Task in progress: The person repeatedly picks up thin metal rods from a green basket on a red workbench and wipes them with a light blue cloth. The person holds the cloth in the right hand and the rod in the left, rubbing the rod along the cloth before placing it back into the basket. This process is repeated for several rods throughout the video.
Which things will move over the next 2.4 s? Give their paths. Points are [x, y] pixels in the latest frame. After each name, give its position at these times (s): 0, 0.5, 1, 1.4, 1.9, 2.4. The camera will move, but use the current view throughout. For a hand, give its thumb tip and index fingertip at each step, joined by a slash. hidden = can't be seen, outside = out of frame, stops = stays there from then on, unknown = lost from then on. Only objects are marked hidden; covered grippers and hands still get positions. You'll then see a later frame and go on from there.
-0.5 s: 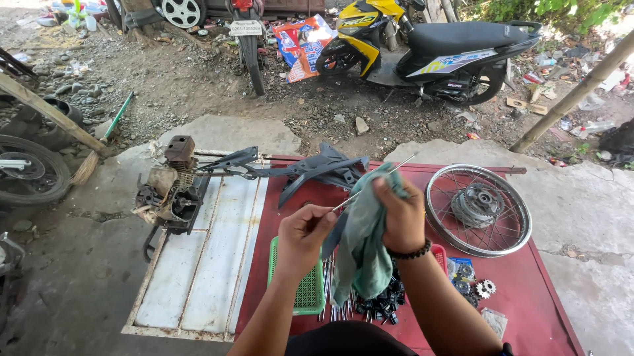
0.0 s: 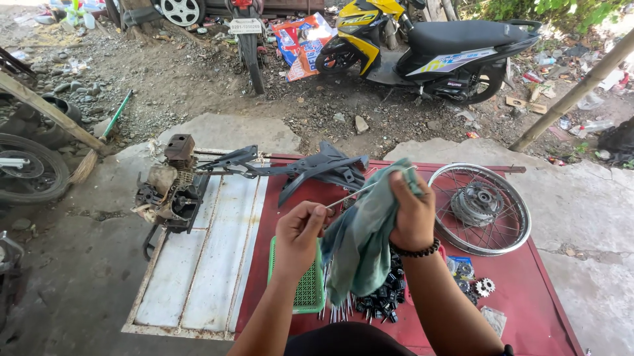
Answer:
left hand: [320, 207]/[330, 215] [328, 211]/[336, 225] [329, 208]/[335, 230] [323, 215]/[327, 217] [333, 214]/[343, 236] [339, 216]/[345, 235]
right hand: [396, 170]/[393, 181] [401, 168]/[394, 180] [370, 188]/[369, 196] [388, 177]/[387, 185] [371, 188]/[378, 194] [378, 187]/[386, 191]

